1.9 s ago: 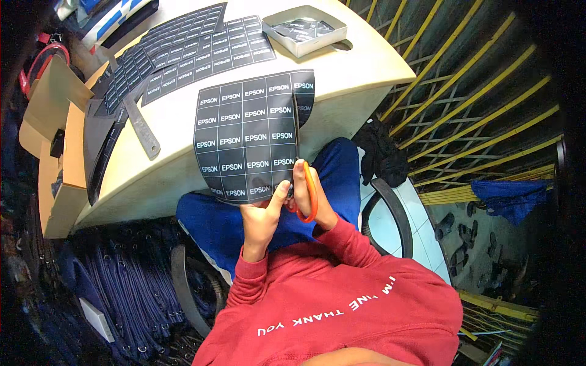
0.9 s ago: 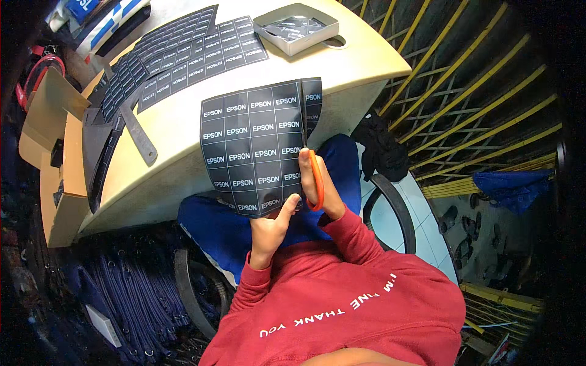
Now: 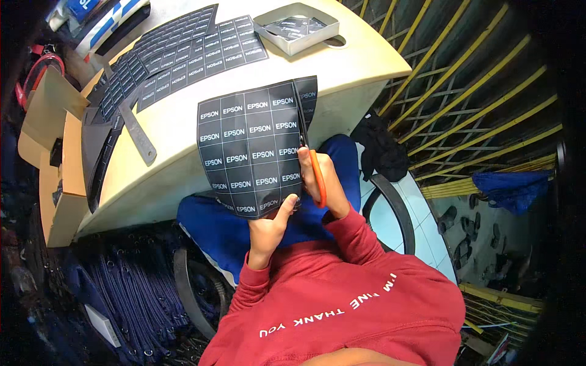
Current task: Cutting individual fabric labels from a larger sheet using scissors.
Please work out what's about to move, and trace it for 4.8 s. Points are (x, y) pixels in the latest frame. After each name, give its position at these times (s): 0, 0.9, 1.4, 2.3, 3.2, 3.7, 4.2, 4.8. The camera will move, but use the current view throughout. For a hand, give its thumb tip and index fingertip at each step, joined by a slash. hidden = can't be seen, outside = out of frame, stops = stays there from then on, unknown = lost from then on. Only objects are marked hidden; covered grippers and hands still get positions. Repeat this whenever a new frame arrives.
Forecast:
orange-handled scissors: (307, 146) (303, 143) (307, 139) (303, 136) (323, 153) (314, 151) (282, 110) (278, 98)
black EPSON label sheet: (250, 149) (249, 138) (250, 135) (253, 124) (207, 94) (203, 108) (172, 128) (191, 139)
black EPSON label strip: hidden hidden hidden hidden (226, 23) (192, 29) (222, 29) (247, 40)
left hand: (293, 197)/(286, 188) (283, 228)/(278, 216) (288, 153)/(301, 124) (277, 99)/(302, 82) (190, 59)/(192, 26) (185, 70)/(184, 31) (192, 83)/(214, 12) (211, 103)/(245, 22)
right hand: (301, 149)/(301, 170) (297, 149)/(304, 167) (302, 142)/(307, 165) (298, 141)/(306, 162) (321, 158)/(319, 179) (304, 162)/(311, 173) (278, 132)/(286, 125) (273, 112)/(281, 121)

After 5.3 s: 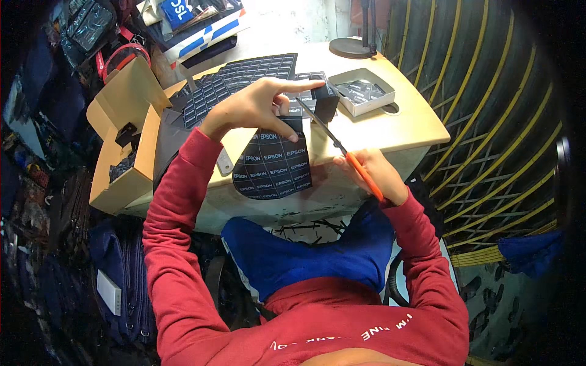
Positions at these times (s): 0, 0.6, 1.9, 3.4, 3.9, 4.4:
orange-handled scissors: (342, 149) (358, 165) (351, 170) (306, 251) (303, 254) (305, 256)
black EPSON label sheet: (274, 161) (270, 125) stops
black EPSON label strip: (325, 102) (269, 79) (289, 203) (235, 243) (238, 244) (242, 245)
left hand: (291, 137)/(321, 84) (262, 87)/(264, 58) (267, 199)/(283, 150) (246, 234)/(236, 236) (248, 231)/(240, 236) (254, 233)/(246, 236)
right hand: (337, 161)/(352, 175) (355, 175)/(369, 193) (298, 202)/(314, 193) (311, 279)/(303, 261) (306, 282)/(303, 271) (303, 280)/(311, 276)

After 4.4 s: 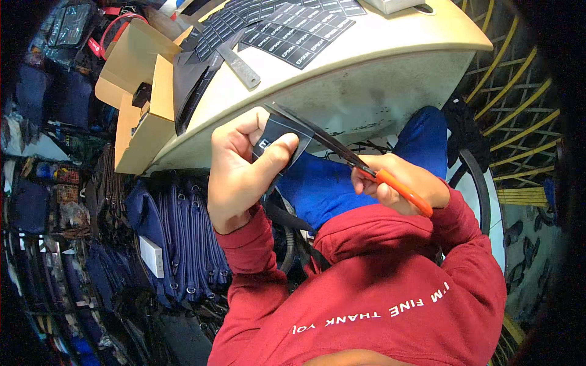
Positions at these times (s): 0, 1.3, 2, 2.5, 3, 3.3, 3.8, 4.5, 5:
orange-handled scissors: (362, 165) (359, 155) (332, 143) (314, 155) (308, 184) (326, 189) (328, 190) (317, 199) (309, 199)
black EPSON label strip: (280, 154) (278, 158) (244, 171) (222, 193) (201, 223) (213, 228) (215, 225) (238, 232) (241, 234)
left hand: (294, 135)/(284, 141) (292, 138)/(285, 141) (244, 153)/(229, 135) (224, 187)/(197, 163) (220, 233)/(174, 189) (229, 235)/(192, 197) (236, 236)/(195, 198) (253, 249)/(229, 204) (253, 249)/(232, 208)
right hand: (363, 195)/(370, 192) (361, 180)/(377, 191) (339, 175)/(343, 179) (320, 192)/(330, 183) (313, 227)/(321, 194) (350, 240)/(347, 198) (340, 245)/(353, 190) (329, 245)/(366, 200) (323, 256)/(355, 195)

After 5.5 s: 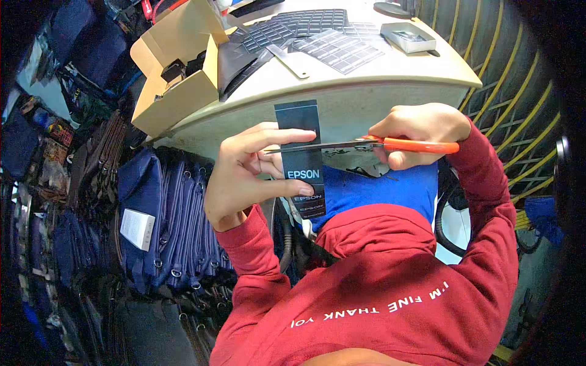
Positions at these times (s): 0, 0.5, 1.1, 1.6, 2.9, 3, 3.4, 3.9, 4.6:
orange-handled scissors: (365, 144) (365, 145) (366, 146) (368, 147) (414, 14) (423, 19) (381, 57) (366, 73) (388, 120)
black EPSON label strip: (302, 167) (301, 169) (301, 170) (304, 191) (332, 182) (330, 185) (328, 152) (334, 133) (300, 136)
left hand: (306, 190)/(309, 134) (306, 191)/(308, 136) (304, 192)/(307, 137) (304, 197)/(307, 137) (327, 182)/(337, 128) (325, 179)/(333, 126) (330, 149)/(307, 109) (337, 143)/(306, 94) (305, 148)/(285, 92)
right hand: (388, 172)/(392, 155) (382, 170)/(395, 157) (377, 167)/(397, 156) (378, 170)/(404, 154) (411, 17)/(420, 17) (414, 19)/(422, 22) (376, 74)/(367, 75) (340, 106)/(345, 98) (389, 150)/(381, 136)

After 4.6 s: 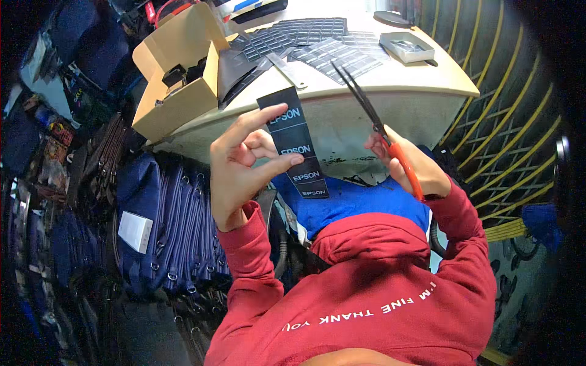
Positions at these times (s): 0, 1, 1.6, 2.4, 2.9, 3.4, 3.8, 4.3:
orange-handled scissors: (382, 133) (374, 156) (373, 157) (372, 158) stops
black EPSON label strip: (295, 148) (314, 176) stops
left hand: (299, 160)/(281, 106) (312, 188)/(315, 133) (312, 189)/(316, 133) (313, 188)/(317, 133) (312, 190)/(319, 134) stops
right hand: (382, 162)/(375, 148) (391, 184)/(404, 168) (396, 187)/(391, 170) (393, 186)/(392, 172) (395, 187)/(391, 172) (386, 185)/(401, 173) stops

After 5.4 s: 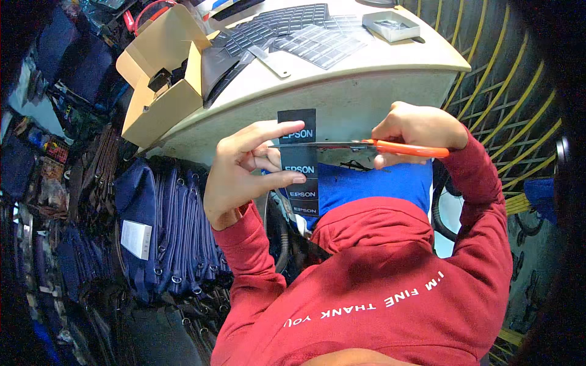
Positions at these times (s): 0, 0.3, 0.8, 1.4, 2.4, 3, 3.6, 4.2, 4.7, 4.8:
orange-handled scissors: (361, 145) (367, 135) (334, 80) (394, 7) (336, 59) (354, 109) (365, 133) (361, 139) stops
black EPSON label strip: (299, 172) (296, 179) (322, 181) (316, 179) (308, 122) (275, 124) (281, 139) (297, 151) stops
single black EPSON label: (297, 126) (288, 118) (323, 122) hidden hidden hidden hidden hidden hidden hidden
left hand: (298, 182)/(298, 123) (293, 176)/(289, 117) (319, 175)/(322, 120) (312, 171)/(314, 117) (319, 146)/(284, 89) (285, 135)/(266, 94) (288, 155)/(273, 102) (298, 169)/(293, 114) (301, 170)/(299, 115) (300, 170)/(298, 115)
right hand: (374, 167)/(394, 154) (380, 156)/(397, 143) (337, 123)/(328, 102) (393, 11)/(396, 11) (314, 95)/(314, 84) (352, 152)/(353, 119) (378, 164)/(377, 149) (385, 166)/(384, 153) (375, 166)/(388, 155) (375, 165)/(387, 157)

